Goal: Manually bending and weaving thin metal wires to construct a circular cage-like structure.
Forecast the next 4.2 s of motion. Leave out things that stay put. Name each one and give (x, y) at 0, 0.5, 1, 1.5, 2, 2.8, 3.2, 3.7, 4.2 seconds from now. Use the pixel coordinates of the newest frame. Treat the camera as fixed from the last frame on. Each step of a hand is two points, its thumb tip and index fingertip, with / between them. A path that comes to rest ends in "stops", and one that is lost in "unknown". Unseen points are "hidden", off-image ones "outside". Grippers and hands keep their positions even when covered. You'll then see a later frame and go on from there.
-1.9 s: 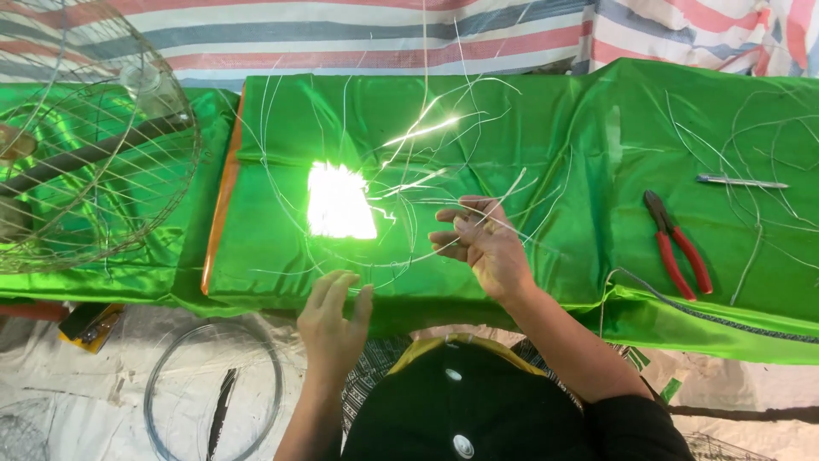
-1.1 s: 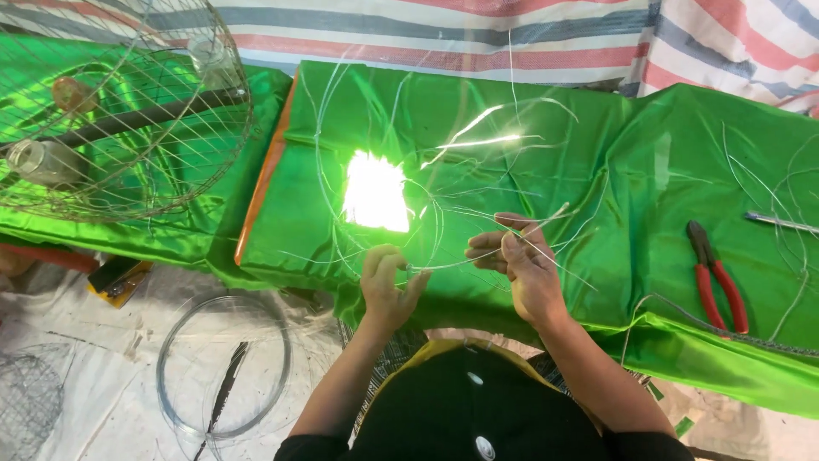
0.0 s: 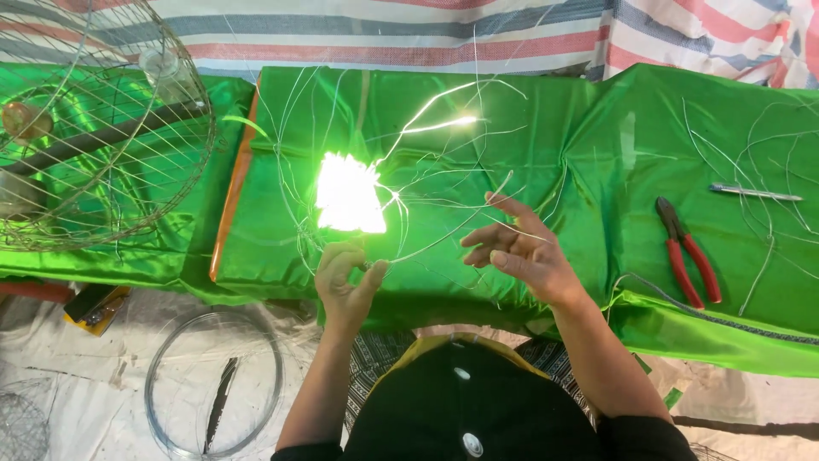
left hand: (383, 258)/(367, 273) (383, 258)/(366, 271) (384, 269)/(368, 274) (384, 268)/(373, 276) (394, 266)/(378, 276) (341, 275)/(318, 273) (331, 261)/(317, 258) (317, 249)/(322, 261) (330, 250)/(323, 260)
right hand: (493, 259)/(490, 194) (433, 313)/(422, 290) (452, 304)/(429, 203) (449, 238)/(455, 226) (462, 234)/(457, 229) (510, 198)/(493, 168) (514, 201)/(493, 187) (497, 219)/(478, 210) (489, 219)/(474, 210)

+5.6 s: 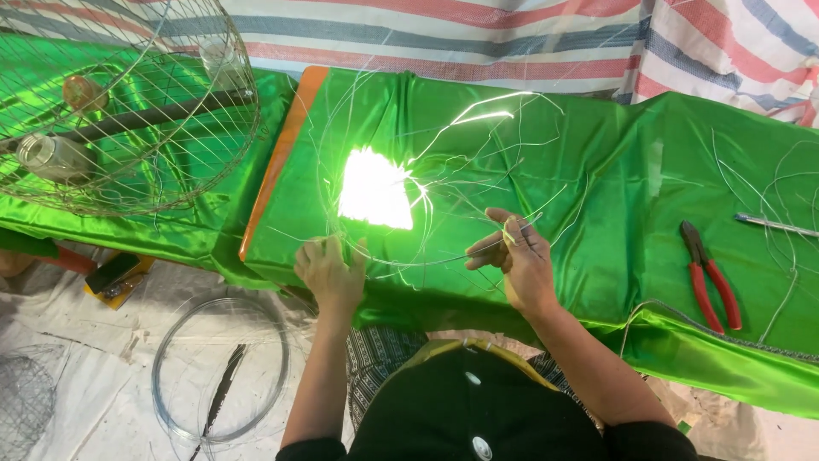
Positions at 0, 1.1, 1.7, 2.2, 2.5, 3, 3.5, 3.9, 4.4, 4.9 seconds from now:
left hand: (359, 241)/(343, 255) (376, 251)/(386, 235) (373, 238)/(375, 226) (393, 287)/(408, 303) (385, 265)/(387, 248) (383, 241)/(381, 232) (409, 272)/(402, 274) stops
right hand: (515, 223)/(493, 212) (514, 224)/(491, 217) (507, 219)/(485, 213) (505, 219)/(484, 210) (506, 221)/(484, 212) (505, 221)/(484, 213) (506, 227)/(488, 215) (512, 281)/(521, 217) (451, 341)/(425, 307) (447, 266)/(456, 237)

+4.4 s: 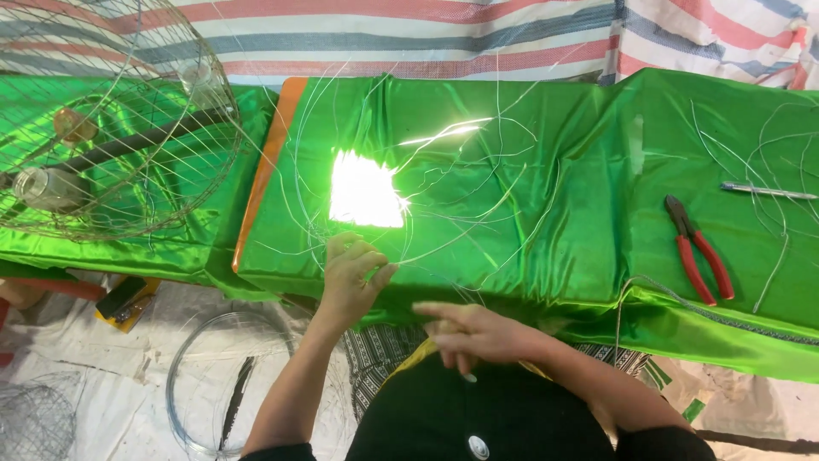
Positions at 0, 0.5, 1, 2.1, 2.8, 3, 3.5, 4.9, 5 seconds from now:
thin wire cage frame with loose ends: (409, 200) (404, 198) (394, 201) (398, 199) (407, 212) (407, 216) (406, 217) (397, 215) (398, 214)
left hand: (399, 263)/(385, 268) (395, 267)/(382, 273) (405, 295)/(387, 298) (379, 254)/(370, 261) (391, 264)/(374, 271) (415, 278)/(387, 283) (428, 288)/(419, 280) (399, 290)/(397, 270) (412, 287)/(406, 268)
right hand: (440, 337)/(414, 306) (432, 263)/(442, 235) (410, 185)/(396, 189) (413, 219)/(399, 194) (426, 322)/(424, 302) (430, 318)/(421, 291) (454, 285)/(440, 275) (438, 273)/(439, 283) (436, 272)/(436, 285)

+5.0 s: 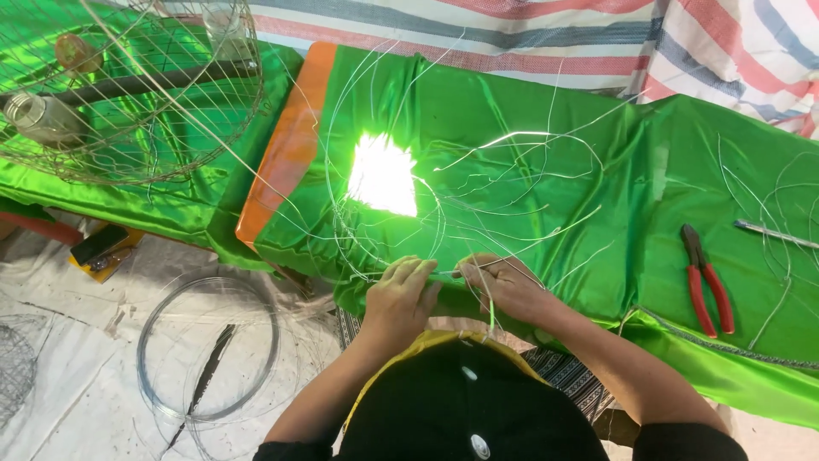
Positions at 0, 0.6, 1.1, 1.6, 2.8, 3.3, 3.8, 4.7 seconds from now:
thin wire cage frame with loose ends: (430, 205) (429, 207) (426, 206) (411, 200) (410, 196) (413, 193) (416, 197) (420, 193)
left hand: (437, 281)/(434, 261) (430, 270)/(430, 264) (420, 274)/(427, 268) (405, 278)/(413, 252) (406, 262)/(411, 246) (405, 256)/(406, 247) (408, 259)/(407, 248) (413, 260)/(410, 241)
right hand: (460, 269)/(456, 282) (470, 293)/(467, 283) (447, 250)/(461, 266) (419, 197)/(429, 212) (426, 205)/(434, 216) (427, 201)/(446, 207) (423, 225)/(441, 231) (454, 212)/(428, 206)

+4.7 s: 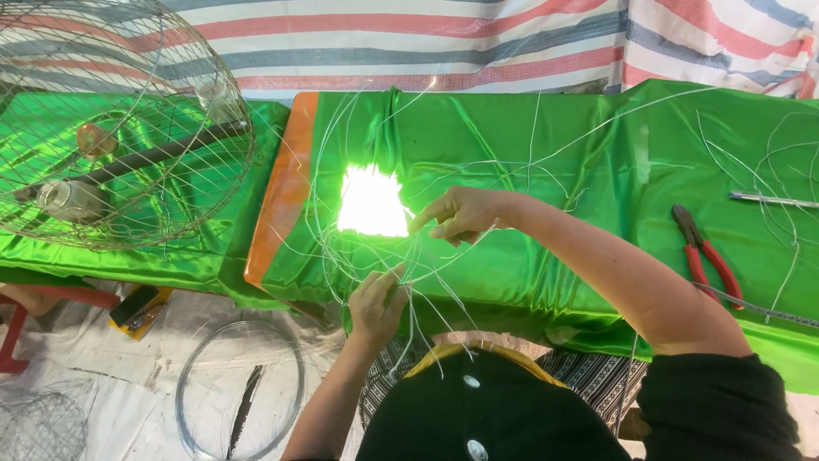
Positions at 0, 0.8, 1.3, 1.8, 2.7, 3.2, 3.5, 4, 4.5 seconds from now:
left hand: (407, 284)/(401, 267) (394, 251)/(391, 266) (401, 252)/(404, 264) (403, 260)/(393, 254) (418, 245)/(401, 246) (415, 258)/(407, 258) (418, 259)/(412, 255) (425, 273)/(426, 279) (430, 263)/(425, 262)
right hand: (437, 234)/(413, 231) (465, 277)/(438, 257) (453, 344)/(453, 266) (444, 305)/(456, 269) (467, 323)/(459, 308) (456, 260)/(454, 278) (436, 269)/(439, 295) (386, 249)/(420, 268) (456, 358)/(467, 339)

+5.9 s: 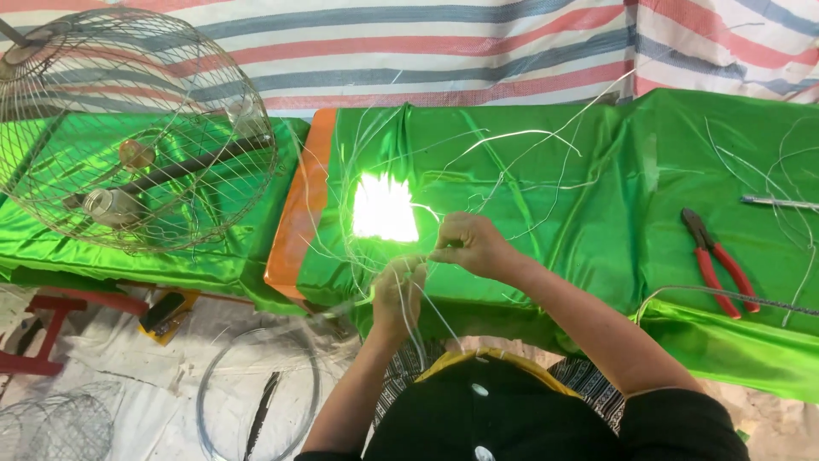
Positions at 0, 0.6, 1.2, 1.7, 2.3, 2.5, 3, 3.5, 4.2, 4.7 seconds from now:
left hand: (426, 263)/(423, 268) (397, 258)/(400, 269) (411, 251)/(410, 266) (384, 299)/(380, 288) (415, 286)/(418, 285) (416, 292)/(412, 278) (416, 290)/(418, 281) (431, 299)/(428, 286) (425, 293)/(421, 277) (431, 299)/(422, 280)
right hand: (432, 252)/(441, 255) (434, 251)/(443, 252) (434, 271)/(432, 258) (433, 271)/(429, 268) (423, 282)/(435, 289) (414, 278)/(426, 280) (409, 288)/(424, 285) (408, 272)/(424, 278) (415, 271)/(423, 276) (414, 260)/(414, 267)

